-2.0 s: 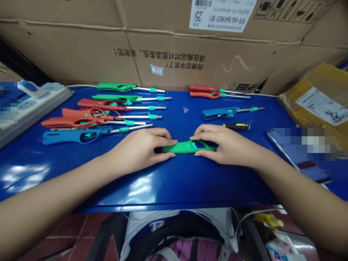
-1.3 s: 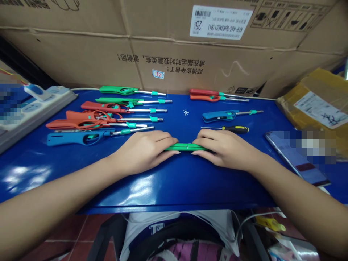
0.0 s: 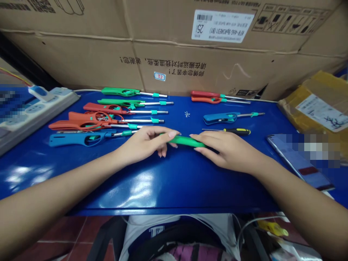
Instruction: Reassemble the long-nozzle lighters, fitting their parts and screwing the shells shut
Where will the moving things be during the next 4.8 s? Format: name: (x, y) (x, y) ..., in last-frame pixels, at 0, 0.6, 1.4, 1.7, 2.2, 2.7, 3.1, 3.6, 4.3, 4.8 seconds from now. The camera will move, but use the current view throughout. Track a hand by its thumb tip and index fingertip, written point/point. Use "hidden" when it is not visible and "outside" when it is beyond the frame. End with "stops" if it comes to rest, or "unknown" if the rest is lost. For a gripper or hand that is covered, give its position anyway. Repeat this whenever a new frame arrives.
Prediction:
green long-nozzle lighter: (190, 142) (191, 148) (189, 146) (179, 136) (183, 140) (182, 138) (184, 140) (185, 146) (190, 133) (196, 143)
left hand: (180, 137)/(181, 139) (182, 157)/(188, 149) (177, 152)/(182, 146) (170, 138)/(168, 137) (171, 142)/(172, 141) (172, 141)/(171, 141) (175, 139)/(171, 148) (176, 148)/(175, 149) (170, 126)/(173, 128) (178, 148)/(180, 133)
right hand: (198, 150)/(190, 139) (197, 152)/(189, 148) (198, 151)/(195, 146) (210, 140)/(209, 134) (205, 142)/(197, 138) (202, 144)/(201, 143) (200, 146)/(199, 143) (200, 151)/(199, 152) (201, 140)/(201, 139) (198, 143)/(197, 144)

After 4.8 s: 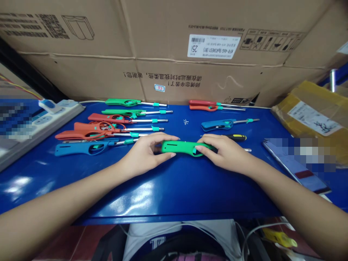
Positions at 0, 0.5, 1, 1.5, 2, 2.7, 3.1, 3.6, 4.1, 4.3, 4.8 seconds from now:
green long-nozzle lighter: (195, 149) (193, 155) (193, 159) (200, 162) (202, 162) (203, 162) (204, 161) (209, 162) stops
black and yellow screwdriver: (231, 136) (231, 136) (231, 136) (221, 136) (212, 134) (207, 133) (207, 133) (220, 116) (205, 129) (204, 132) (209, 133)
small silver screw: hidden hidden hidden hidden hidden hidden hidden (182, 117) (177, 152) (178, 152) (179, 155)
left hand: (178, 155)/(179, 140) (181, 157)/(181, 151) (182, 160)/(186, 158) (183, 159)/(184, 158) (180, 169)/(186, 159) (183, 172)/(187, 159) (184, 174)/(188, 159) (185, 172)/(194, 156) (182, 161)/(181, 141) (181, 160)/(183, 149) (180, 157)/(182, 157)
right hand: (196, 150)/(196, 150) (190, 164)/(197, 162) (193, 160)/(196, 164) (221, 137)/(220, 132) (216, 139)/(216, 139) (209, 136)/(208, 135) (208, 136)/(207, 134) (222, 116)/(228, 107) (219, 104)/(221, 110) (217, 108)/(220, 115) (224, 107)/(226, 115)

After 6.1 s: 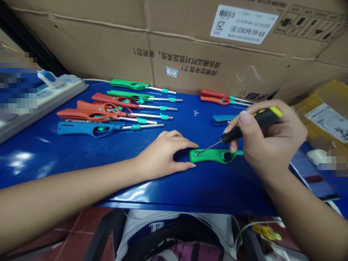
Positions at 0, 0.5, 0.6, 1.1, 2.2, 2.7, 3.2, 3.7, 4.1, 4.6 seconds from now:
green long-nozzle lighter: (219, 155) (219, 155) (218, 155) (214, 155) (216, 153) (209, 154) (214, 153) (216, 153) (216, 153) (213, 153)
black and yellow screwdriver: (230, 136) (226, 139) (224, 140) (216, 136) (216, 131) (230, 135) (223, 145) (223, 138) (220, 135) (218, 134)
left hand: (195, 167)/(199, 149) (194, 165)/(200, 151) (194, 164)/(200, 151) (198, 162)/(201, 153) stops
right hand: (239, 112)/(242, 120) (227, 125)/(232, 125) (223, 128)/(229, 122) (215, 139)/(209, 106) (222, 126)/(208, 95) (212, 135)/(212, 121) (230, 137)/(219, 127) (238, 129)/(219, 113) (228, 132)/(217, 107) (221, 129)/(217, 111)

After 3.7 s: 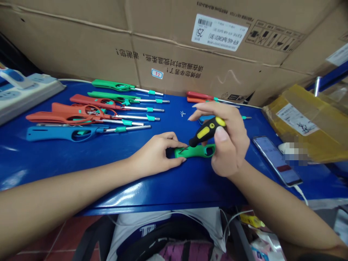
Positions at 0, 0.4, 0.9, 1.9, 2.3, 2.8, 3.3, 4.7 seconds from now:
green long-nozzle lighter: (201, 151) (201, 151) (198, 151) (202, 151) (197, 150) (201, 152) (199, 152) (193, 152)
right hand: (212, 128)/(196, 113) (205, 130)/(194, 108) (199, 128)/(194, 112) (201, 131)/(188, 114) (195, 144)/(181, 117) (201, 134)/(184, 112) (192, 132)/(190, 119) (194, 141)/(186, 127)

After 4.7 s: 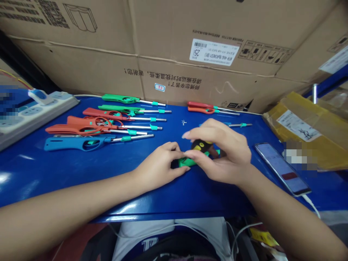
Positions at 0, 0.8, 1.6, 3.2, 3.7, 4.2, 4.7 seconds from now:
green long-nozzle lighter: (193, 159) (198, 152) (222, 108) (214, 115) stops
black and yellow screwdriver: (198, 148) (220, 124) (193, 140) (215, 135) (209, 124) (200, 139) (197, 131)
blue lighter body shell: (215, 126) (215, 126) (215, 126) hidden (198, 153) (182, 169) (182, 170)
blue lighter cover half: hidden hidden hidden hidden (193, 148) (182, 157) (180, 153)
metal nozzle tube with teal collar: (240, 125) (240, 125) (240, 125) (240, 125) (227, 151) (226, 163) (222, 160)
left hand: (189, 166)/(190, 161) (168, 156)/(172, 150) (198, 115)/(197, 111) (214, 130)/(213, 122) (187, 157)/(192, 148) (177, 157)/(182, 156) (175, 155)/(179, 147)
right hand: (193, 149)/(184, 137) (232, 97)/(225, 110) (201, 118)/(193, 118) (220, 117)/(217, 120) (211, 117)/(215, 115) (202, 141)/(201, 138) (191, 157)/(190, 150)

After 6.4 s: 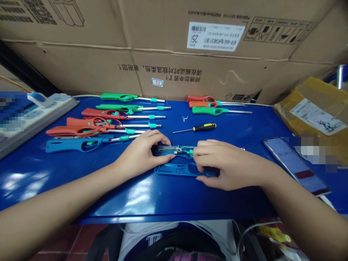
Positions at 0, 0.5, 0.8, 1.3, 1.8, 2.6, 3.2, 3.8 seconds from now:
blue lighter body shell: (183, 152) (183, 152) (184, 153) (184, 151) (185, 149) (183, 145) stops
small teal trigger piece: (191, 152) (191, 149) (193, 152) (198, 160) stops
clear lighter fuel tank: (167, 150) (168, 150) (168, 149) (167, 148) (167, 147) (170, 147) (172, 159) (169, 157)
metal nozzle tube with teal collar: (232, 151) (239, 149) (223, 148) (203, 147) (206, 139) (207, 148) (228, 140) hidden
left hand: (173, 155)/(169, 147) (175, 155)/(171, 147) (175, 155)/(171, 148) (174, 154)/(169, 146) (174, 154)/(169, 146) (175, 151)/(176, 147) (177, 163)/(179, 160) (174, 160)/(175, 158)
right hand: (199, 178)/(207, 177) (192, 153)/(192, 148) (194, 151)/(193, 151) (199, 149)/(202, 147) (202, 143)/(203, 143) (193, 151)/(193, 151) (193, 159)/(196, 167) (196, 154)/(201, 160)

